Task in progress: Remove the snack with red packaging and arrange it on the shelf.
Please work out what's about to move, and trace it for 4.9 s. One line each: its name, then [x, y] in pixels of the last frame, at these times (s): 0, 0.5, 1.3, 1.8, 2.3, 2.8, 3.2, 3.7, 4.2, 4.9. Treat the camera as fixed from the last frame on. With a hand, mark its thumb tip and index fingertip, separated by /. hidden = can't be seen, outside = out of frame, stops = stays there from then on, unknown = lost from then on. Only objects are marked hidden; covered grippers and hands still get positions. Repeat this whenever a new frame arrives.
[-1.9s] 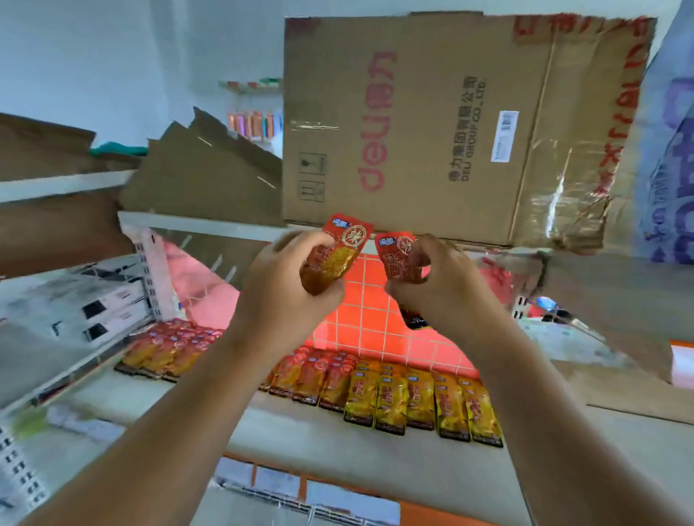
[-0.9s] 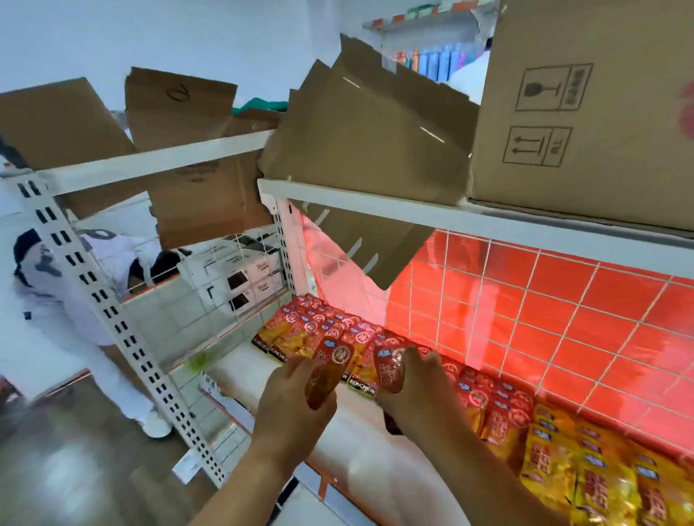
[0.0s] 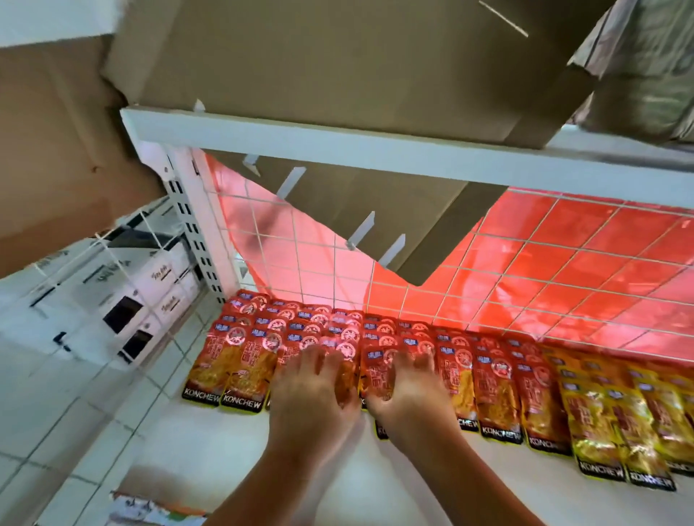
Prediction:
left hand: [348, 392]/[338, 363] [345, 387]/[349, 363] [348, 391]/[350, 369] [362, 398]/[362, 367] [556, 426]/[566, 342] unknown
right hand: [364, 388]/[390, 353] [359, 380]/[386, 357] [365, 381]/[391, 357] [381, 391]/[393, 359] [554, 413]/[585, 336] unknown

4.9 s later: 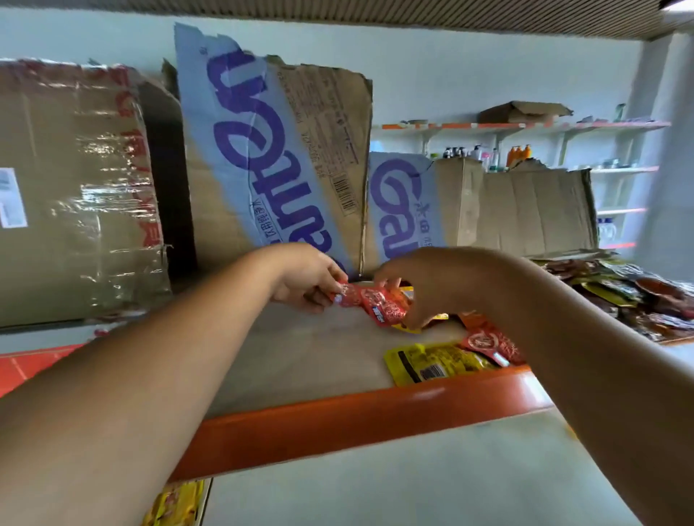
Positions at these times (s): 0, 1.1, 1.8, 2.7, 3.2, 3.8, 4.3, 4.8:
red snack packet: [339, 295] [243, 329] [237, 353] outside outside outside outside outside
red snack packet: [393, 306] [323, 303] [332, 327] [45, 329] outside outside outside outside
left hand: [333, 293]/[346, 289] [237, 305]/[256, 297] [273, 357]/[234, 337] outside outside outside outside outside
right hand: [408, 324]/[372, 290] [323, 271]/[303, 256] [317, 335]/[312, 315] [36, 349]/[48, 308] outside outside outside outside

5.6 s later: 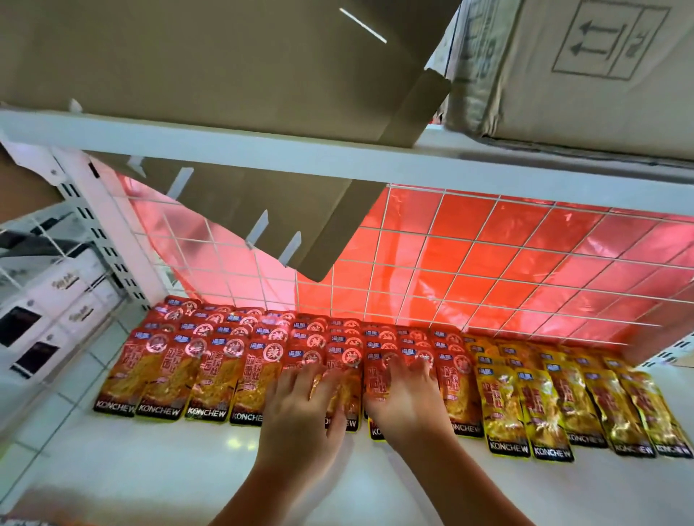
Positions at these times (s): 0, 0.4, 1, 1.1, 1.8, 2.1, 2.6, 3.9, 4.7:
red snack packet: [383, 394] [379, 393] [378, 393] [379, 393] [378, 394] [379, 393] [379, 391] [417, 392] hidden
left hand: [338, 404]/[335, 375] [310, 438]/[306, 386] [308, 440]/[305, 389] [304, 445]/[301, 393] [301, 430]/[298, 387] [301, 433]/[298, 390] [303, 433]/[298, 394] [399, 376]/[392, 319] unknown
right hand: [365, 394]/[385, 362] [362, 391]/[384, 364] [356, 388]/[384, 365] [357, 390]/[385, 364] [355, 390]/[385, 365] [356, 392]/[388, 363] [344, 373]/[388, 357] [394, 354]/[416, 305] unknown

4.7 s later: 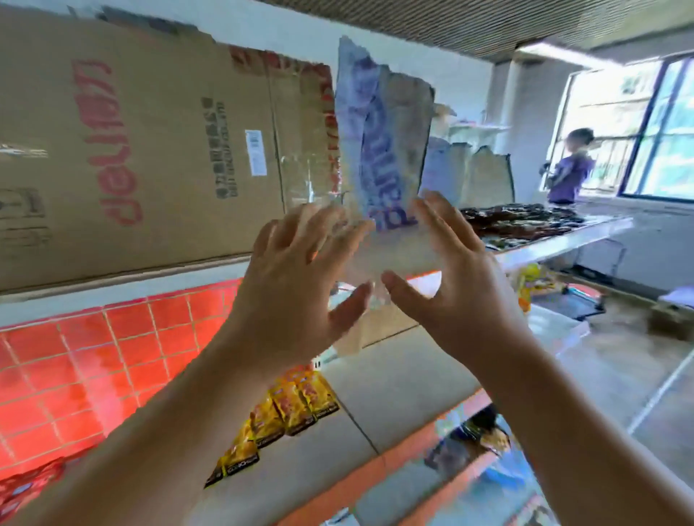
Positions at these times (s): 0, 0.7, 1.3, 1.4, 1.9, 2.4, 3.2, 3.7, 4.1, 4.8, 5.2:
red snack packet: hidden hidden [468, 223] [468, 223] [459, 232] [445, 199] [436, 235] [410, 242] [412, 242] [428, 229] [421, 201]
red snack packet: hidden hidden hidden hidden hidden [467, 199] [465, 205] [453, 200] [463, 235] [465, 220] [454, 204]
left hand: [365, 280]/[358, 220] [496, 206]/[493, 199] [457, 196]/[452, 200] [455, 202]/[445, 204] [444, 225]/[433, 231] [419, 189]/[431, 185] [436, 231]/[433, 228] [420, 241]/[393, 238] [426, 246]/[395, 239] [433, 240]/[418, 223] [416, 222]/[405, 200]
right hand: [386, 273]/[410, 200] [598, 188]/[593, 147] [501, 201]/[493, 193] [498, 206]/[494, 203] [483, 230]/[472, 225] [470, 167]/[468, 169] [459, 192]/[461, 191] [462, 179]/[460, 179] [464, 231]/[465, 223] [463, 228]/[461, 220] [451, 210]/[449, 200]

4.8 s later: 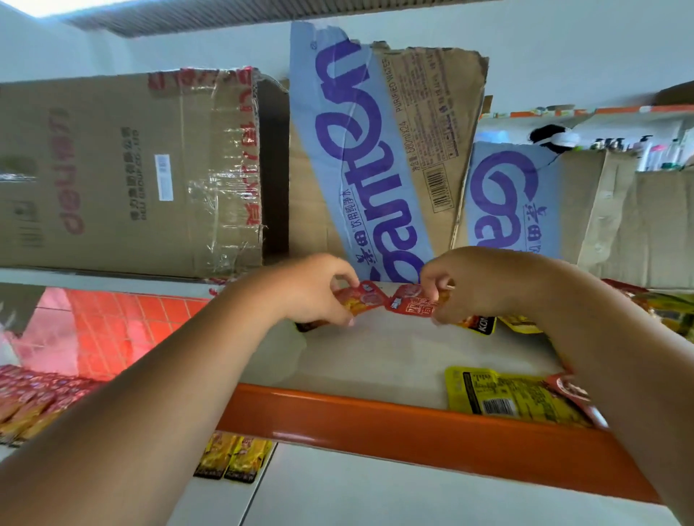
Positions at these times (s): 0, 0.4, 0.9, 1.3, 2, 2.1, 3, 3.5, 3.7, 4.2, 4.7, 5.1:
red snack packet: [345, 304] [257, 260] outside outside outside outside [76, 421] [68, 422] [65, 422] [64, 422] [58, 418] [58, 418]
red snack packet: [439, 307] [345, 275] outside outside [36, 400] [63, 406] [92, 433] [98, 435] [100, 433] [97, 432] [89, 429] [89, 429]
left hand: [358, 324]/[363, 288] [272, 289]/[271, 252] outside outside outside outside [96, 426]/[102, 414] [73, 448]/[90, 422] [72, 450]/[89, 422] [72, 451]/[90, 422] [68, 441]/[89, 421] [63, 406]/[81, 391]
right hand: [427, 321]/[430, 304] [333, 284]/[342, 266] outside/[12, 318] outside [13, 401]/[57, 381] [42, 403]/[83, 383] [77, 431]/[108, 420] [93, 430]/[123, 420] [93, 427]/[125, 419] [93, 427]/[123, 416] [94, 431]/[104, 426] [84, 414]/[99, 407]

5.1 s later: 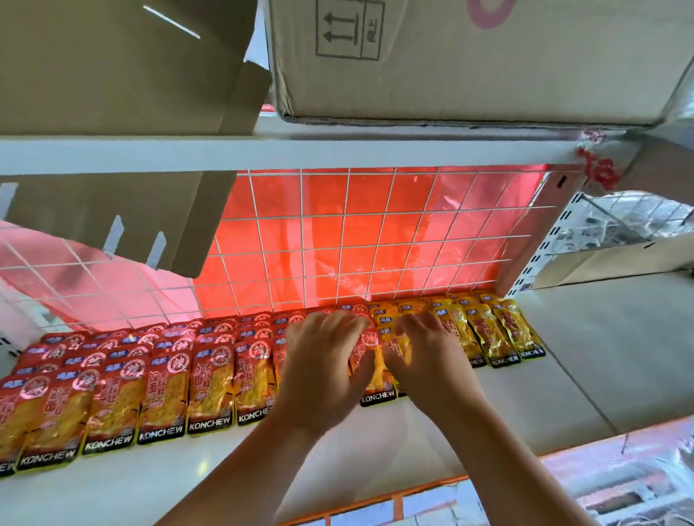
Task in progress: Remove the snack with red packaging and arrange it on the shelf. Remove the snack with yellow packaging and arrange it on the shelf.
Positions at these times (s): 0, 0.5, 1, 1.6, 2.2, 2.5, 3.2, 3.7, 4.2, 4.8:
left hand: [371, 349]/[364, 325] [618, 275]/[609, 230] outside outside outside outside outside outside outside outside
right hand: [385, 350]/[395, 336] [655, 258]/[660, 230] unknown

